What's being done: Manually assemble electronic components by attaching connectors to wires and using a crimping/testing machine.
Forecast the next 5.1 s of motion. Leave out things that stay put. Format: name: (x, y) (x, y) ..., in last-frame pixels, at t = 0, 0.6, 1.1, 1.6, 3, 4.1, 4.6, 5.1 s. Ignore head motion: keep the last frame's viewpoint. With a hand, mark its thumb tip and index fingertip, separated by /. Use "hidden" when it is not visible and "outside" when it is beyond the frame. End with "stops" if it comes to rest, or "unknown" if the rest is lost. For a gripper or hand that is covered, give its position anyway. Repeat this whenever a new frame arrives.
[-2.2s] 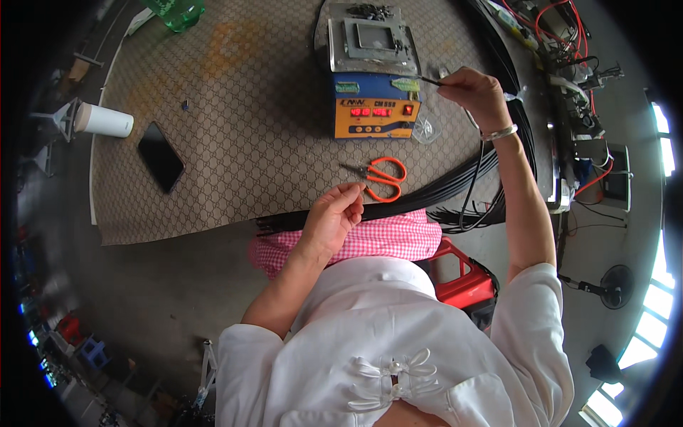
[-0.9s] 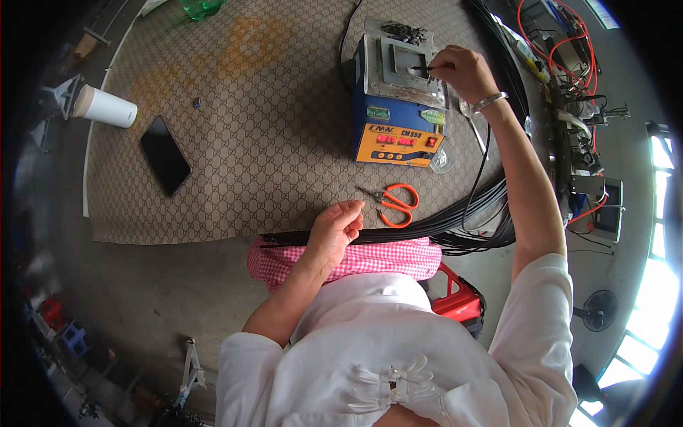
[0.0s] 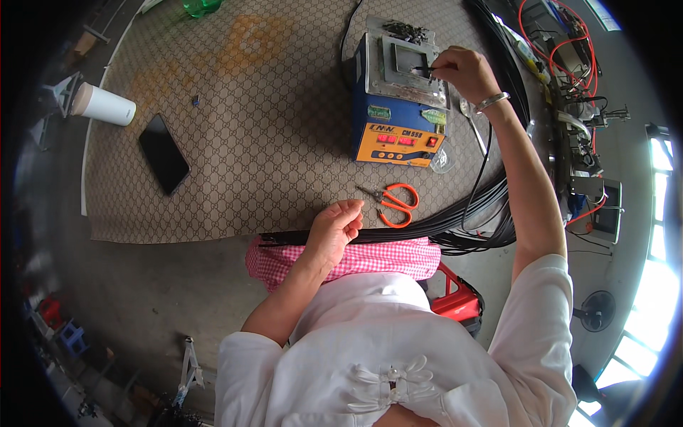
black cable: (487, 155) (473, 185) (496, 207) (507, 207) (501, 183) (447, 226) stops
left hand: (355, 204)/(361, 205) (367, 195)/(374, 191) (366, 195)/(371, 192) (352, 201)/(356, 203) (354, 204)/(359, 205) (408, 163)/(428, 171) (392, 166)/(403, 165) (416, 178)/(415, 154)
right hand: (438, 70)/(437, 64) (456, 116)/(453, 111) (458, 112)/(452, 108) (440, 62)/(440, 62) (444, 77)/(444, 81) (446, 175)/(437, 170) (436, 177)/(432, 167) (428, 179)/(427, 172)

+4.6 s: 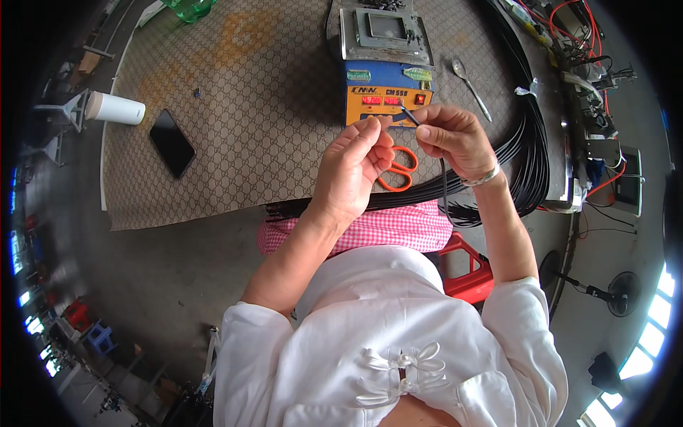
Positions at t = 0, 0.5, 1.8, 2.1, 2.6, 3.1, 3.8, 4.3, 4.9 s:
black cable: (444, 179) (446, 182) (497, 137) (508, 169) (506, 169) (452, 166) (458, 216) (471, 222) hidden
left hand: (371, 120)/(384, 120) (394, 127)/(388, 103) (357, 138)/(356, 126) (356, 143)/(355, 130) (355, 143)/(354, 131) (380, 145)/(379, 132) (452, 146)/(460, 154) (456, 166)/(463, 167) (435, 196)/(439, 194)
right hand: (421, 130)/(417, 120) (414, 133)/(414, 126) (426, 35)/(425, 29) (414, 28)/(415, 21) (412, 29)/(414, 22) (445, 100)/(436, 95) (468, 161)/(455, 157) (469, 194)/(462, 191) (495, 181)/(492, 189)

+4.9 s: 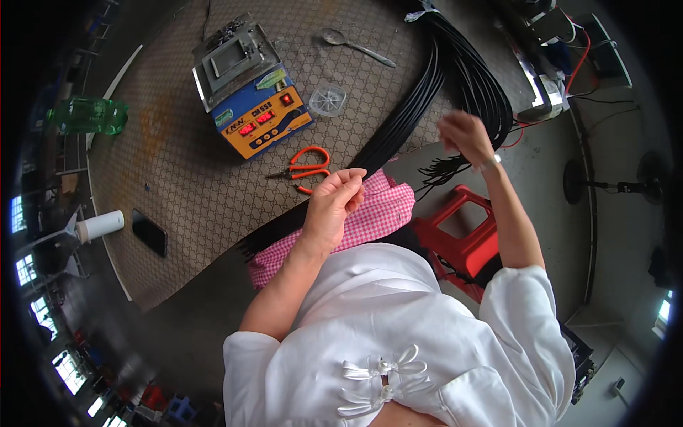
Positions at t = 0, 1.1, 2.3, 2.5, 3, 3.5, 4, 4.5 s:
black cable: hidden (297, 204) (314, 261) (319, 251) (317, 251) (314, 232) (316, 229) (317, 227)
left hand: (356, 179)/(362, 173) (377, 211)/(379, 200) (301, 265)/(297, 255) (306, 260)/(306, 245) (296, 251)/(300, 244) (297, 232)/(307, 228) stops
right hand: (440, 125)/(442, 134) (322, 165)/(321, 156) (321, 262)/(321, 251) (333, 255)/(335, 253) (331, 255)/(335, 252) (326, 236)/(324, 240) (324, 231)/(330, 225) (322, 234)/(331, 228)

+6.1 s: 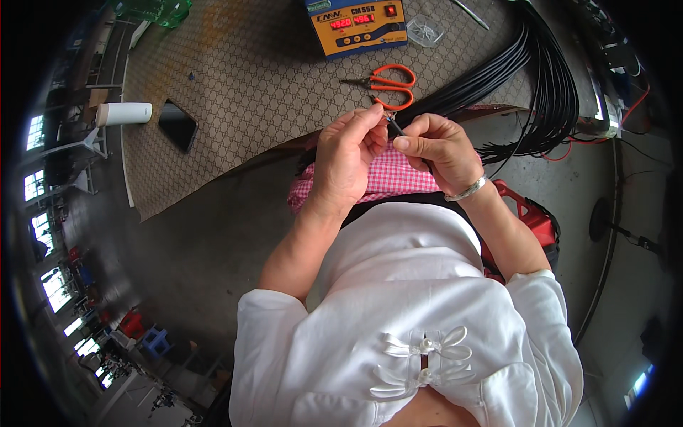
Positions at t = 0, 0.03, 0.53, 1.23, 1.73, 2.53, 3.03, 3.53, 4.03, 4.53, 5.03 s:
black cable: (397, 130) (397, 130) (404, 126) (404, 114) (400, 98) (513, 136) (528, 141) (534, 144) (525, 91) (506, 54) (507, 64)
left hand: (370, 106)/(378, 118) (369, 106)/(377, 118) (367, 102)/(391, 111) (372, 98)/(391, 114) (370, 89)/(392, 102) (376, 110)/(386, 107) (377, 114)/(384, 110) (374, 117)/(383, 113) (369, 110)/(377, 107) (355, 109)/(364, 106) (351, 110)/(359, 107)
right hand: (401, 140)/(411, 138) (401, 140)/(411, 138) (415, 133)/(407, 136) (417, 114)/(406, 124) (414, 100)/(404, 111) (454, 33)/(454, 35) (457, 30)/(456, 29) (454, 31)/(454, 31) (444, 5)/(438, 1) outside outside

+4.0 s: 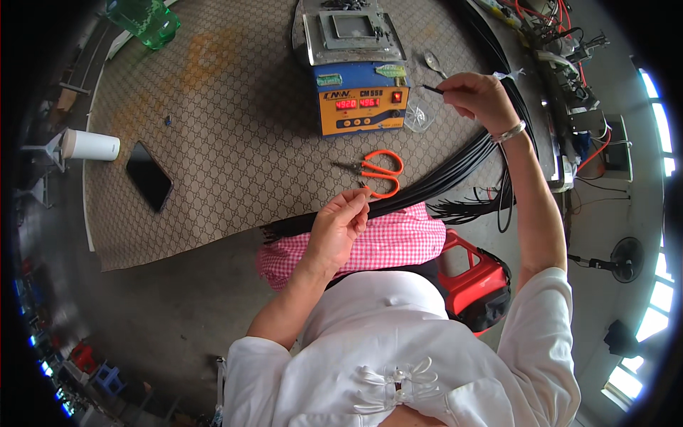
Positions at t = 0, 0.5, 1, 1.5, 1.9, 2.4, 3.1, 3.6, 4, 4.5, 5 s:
black cable: (503, 187) (494, 155) (491, 160) (493, 159) (491, 157) (489, 148) (485, 145) (483, 142) (464, 134) (456, 131) (449, 135)
left hand: (359, 197)/(367, 194) (345, 193)/(352, 190) (339, 192)/(346, 189) stops
right hand: (447, 94)/(441, 88) (404, 28)/(396, 21) (384, 27)/(381, 25) (384, 22)/(382, 21) (382, 23)/(380, 22) (386, 25)/(383, 22) (390, 17)/(383, 18) (384, 17)/(379, 19) (382, 29)/(382, 29) (388, 32)/(385, 25) (394, 40)/(392, 33)

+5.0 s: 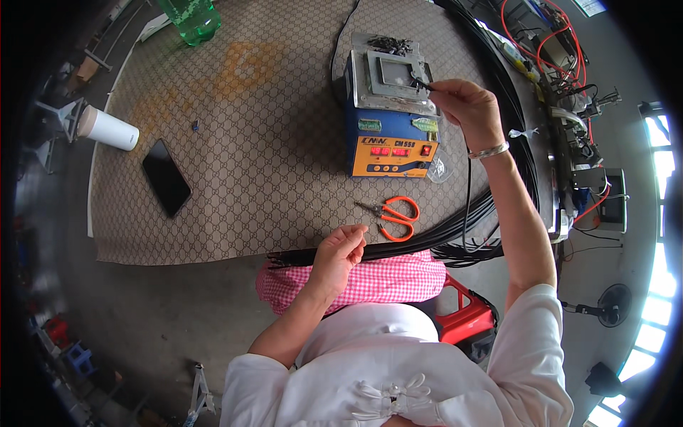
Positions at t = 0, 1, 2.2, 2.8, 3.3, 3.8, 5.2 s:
black cable: (468, 192) (410, 75) (466, 229) (477, 201) (472, 183) (471, 184) (432, 255)
right hand: (434, 95)/(433, 87) (421, 66)/(415, 67) (465, 162)/(455, 160) (448, 98)/(447, 91) (428, 74)/(426, 76) (429, 77)/(425, 77) (421, 206)/(421, 197)

